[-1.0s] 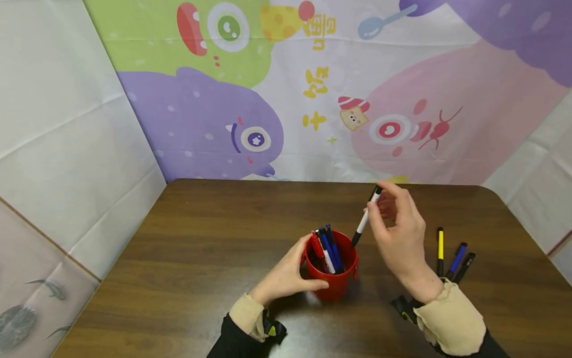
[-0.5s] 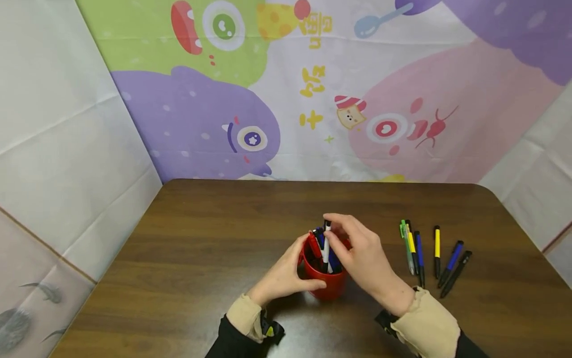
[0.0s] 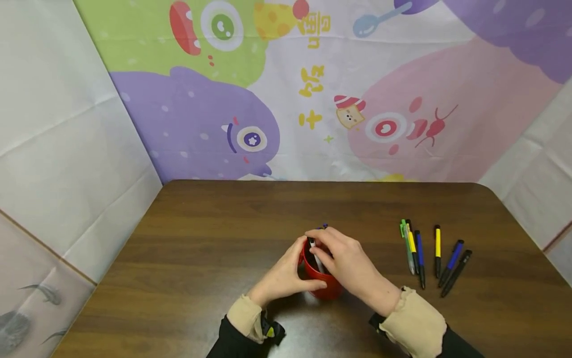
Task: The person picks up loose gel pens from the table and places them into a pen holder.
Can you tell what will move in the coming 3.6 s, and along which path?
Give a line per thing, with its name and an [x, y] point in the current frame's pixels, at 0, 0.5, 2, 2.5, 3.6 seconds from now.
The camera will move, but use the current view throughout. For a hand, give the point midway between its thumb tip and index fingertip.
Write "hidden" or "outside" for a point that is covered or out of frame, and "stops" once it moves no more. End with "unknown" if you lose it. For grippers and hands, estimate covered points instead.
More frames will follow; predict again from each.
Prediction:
right hand: [305, 240] [304, 237] [397, 218] [394, 226] [393, 227]

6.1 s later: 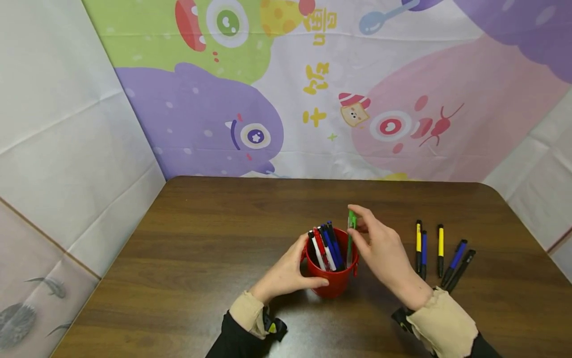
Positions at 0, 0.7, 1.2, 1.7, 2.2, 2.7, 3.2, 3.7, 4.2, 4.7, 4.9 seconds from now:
green pen: [350, 241] [339, 251] stops
yellow pen with black grip: [418, 247] [418, 247] [418, 247] [418, 247] [418, 247] [418, 247] [418, 245] [419, 246] [422, 240] [420, 230] [419, 230]
right hand: [343, 218] [331, 228] [333, 227] [365, 213] [396, 209] [409, 209] [409, 217] [414, 216] [416, 210] [418, 202] [418, 198]

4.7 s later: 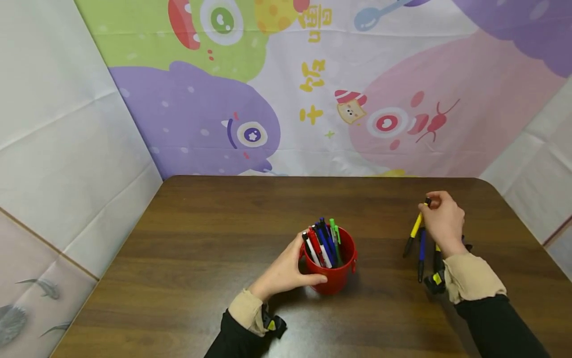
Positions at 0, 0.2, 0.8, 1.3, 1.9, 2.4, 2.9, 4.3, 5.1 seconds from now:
yellow pen with black grip: [416, 228] [415, 227] [402, 208] [383, 205] [352, 239] [344, 248] [341, 252] stops
right hand: [415, 198] [415, 195] [406, 183] [394, 180] [349, 209] [336, 220] [333, 222] [401, 209] [408, 227]

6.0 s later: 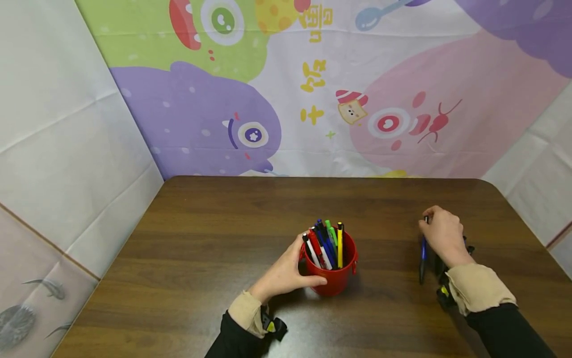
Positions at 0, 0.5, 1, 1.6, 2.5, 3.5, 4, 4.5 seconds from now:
blue pen with black grip: [424, 251] [408, 228] [385, 213] [357, 237] [345, 249] stops
right hand: [413, 215] [402, 199] [390, 197] [359, 213] [338, 225] [361, 224] [418, 210] [433, 225]

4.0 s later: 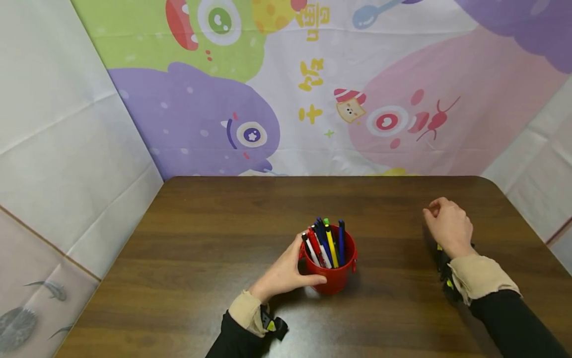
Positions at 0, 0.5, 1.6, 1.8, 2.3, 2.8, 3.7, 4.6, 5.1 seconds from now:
yellow pen with black grip: [439, 245] [439, 245] [440, 247] [436, 244] [427, 231] [399, 214] [341, 250] [336, 250] [336, 249]
right hand: [417, 208] [432, 223] [433, 222] [429, 215] [423, 202] [409, 193] [335, 226] [329, 228] [358, 214]

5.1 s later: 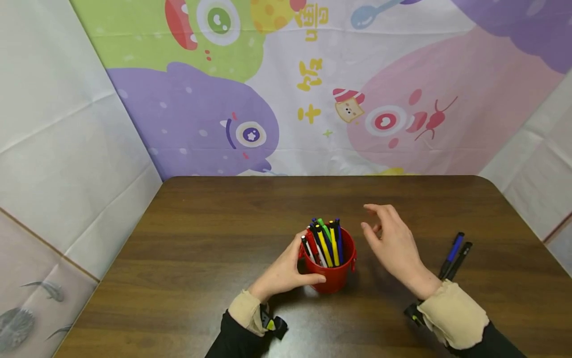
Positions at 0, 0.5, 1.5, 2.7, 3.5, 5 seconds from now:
blue pen with black grip: [451, 255] [451, 256] [450, 258] [437, 249] [400, 213] [338, 250]
right hand: [357, 214] [412, 203] [442, 234] [431, 215] [408, 190] [336, 229]

